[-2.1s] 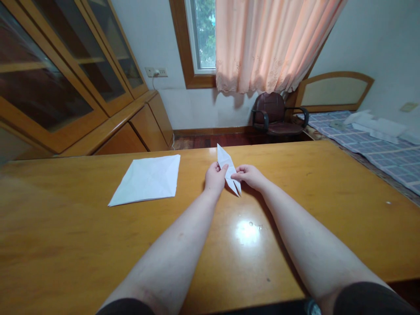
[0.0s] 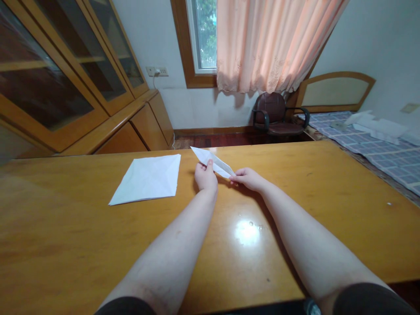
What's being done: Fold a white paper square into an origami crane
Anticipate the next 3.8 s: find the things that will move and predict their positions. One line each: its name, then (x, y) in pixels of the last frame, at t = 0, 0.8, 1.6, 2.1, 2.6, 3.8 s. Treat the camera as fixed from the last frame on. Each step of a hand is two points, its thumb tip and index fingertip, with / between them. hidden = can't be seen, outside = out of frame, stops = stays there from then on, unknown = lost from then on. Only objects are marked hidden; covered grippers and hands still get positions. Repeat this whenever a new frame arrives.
partly folded white paper crane: (213, 163) (220, 166) (231, 172) (236, 166) (233, 171) (230, 172)
left hand: (210, 160)/(209, 159) (217, 160)/(216, 161) (229, 167)/(229, 164) (233, 173)/(232, 161) (226, 171)/(230, 168) (234, 181)/(232, 176)
right hand: (229, 179)/(231, 185) (235, 165)/(239, 178) (232, 171)/(237, 178) (237, 166)/(238, 168) (238, 167)/(238, 165) (240, 169)/(239, 170)

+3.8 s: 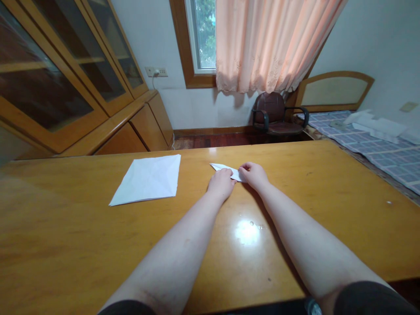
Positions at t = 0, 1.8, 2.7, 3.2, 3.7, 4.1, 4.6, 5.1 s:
partly folded white paper crane: (230, 172) (232, 178) (233, 178) (232, 179) (233, 180) (232, 180) (234, 180) (237, 182)
left hand: (235, 181)/(233, 176) (229, 177)/(230, 179) (229, 176)/(226, 176) (230, 176)/(226, 177) (229, 176)/(225, 178) (229, 176)/(225, 174) (229, 175)/(228, 168) (228, 176)/(229, 170)
right hand: (241, 169)/(240, 171) (234, 177)/(232, 176) (234, 175)/(239, 179) (234, 175)/(239, 179) (235, 175)/(240, 178) (235, 174)/(233, 171) (238, 172)/(234, 168) (239, 172)/(239, 174)

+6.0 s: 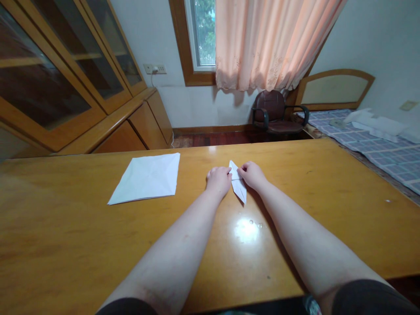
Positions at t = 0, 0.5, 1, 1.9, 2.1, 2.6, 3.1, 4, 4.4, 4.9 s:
right hand: (239, 169)/(241, 174) (240, 170)/(240, 174) (239, 170)/(241, 173) (235, 177)/(238, 168) (235, 177)/(237, 166) (237, 173)/(238, 169) (239, 170)/(242, 174) (237, 170)/(236, 168) (236, 174)/(236, 168) (236, 174)/(236, 168)

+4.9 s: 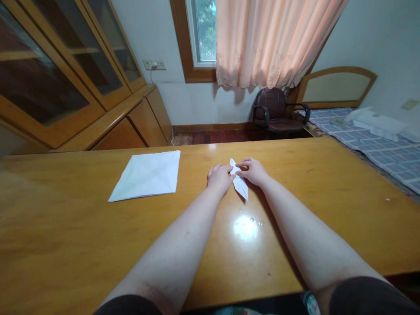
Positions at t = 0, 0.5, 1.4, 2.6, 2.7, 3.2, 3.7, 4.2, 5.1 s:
left hand: (235, 176)/(235, 168) (228, 170)/(231, 169) (232, 176)/(228, 167) (235, 175)/(238, 168) (234, 176)/(238, 168) (238, 176)/(237, 169) (232, 174)/(236, 169) (232, 173)/(226, 165) (233, 167)/(227, 158)

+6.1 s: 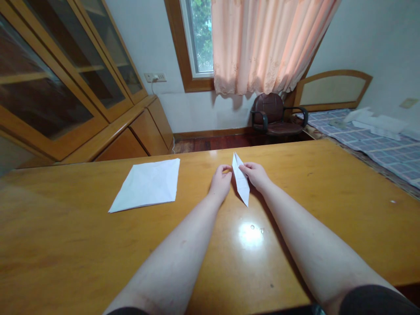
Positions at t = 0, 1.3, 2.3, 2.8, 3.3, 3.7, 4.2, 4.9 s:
partly folded white paper crane: (240, 179) (241, 180) (237, 167) (233, 163) (235, 167) (236, 167) (233, 162) (232, 162)
left hand: (231, 173)/(231, 169) (238, 182)/(240, 176) (236, 172)/(238, 174) (232, 169)/(230, 172) (229, 173)/(232, 171) (230, 173)/(232, 172) (230, 168)/(231, 170) (232, 171)/(230, 176)
right hand: (239, 167)/(237, 170) (243, 170)/(237, 167) (239, 165)/(235, 169) (234, 174)/(233, 171) stops

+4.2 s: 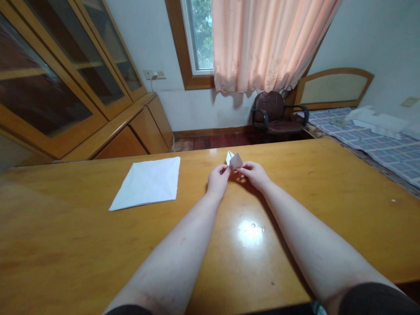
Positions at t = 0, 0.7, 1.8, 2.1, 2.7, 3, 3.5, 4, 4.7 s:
partly folded white paper crane: (234, 161) (233, 161) (232, 162) (233, 162) (233, 163) (233, 164) (233, 165) (230, 166) (228, 168)

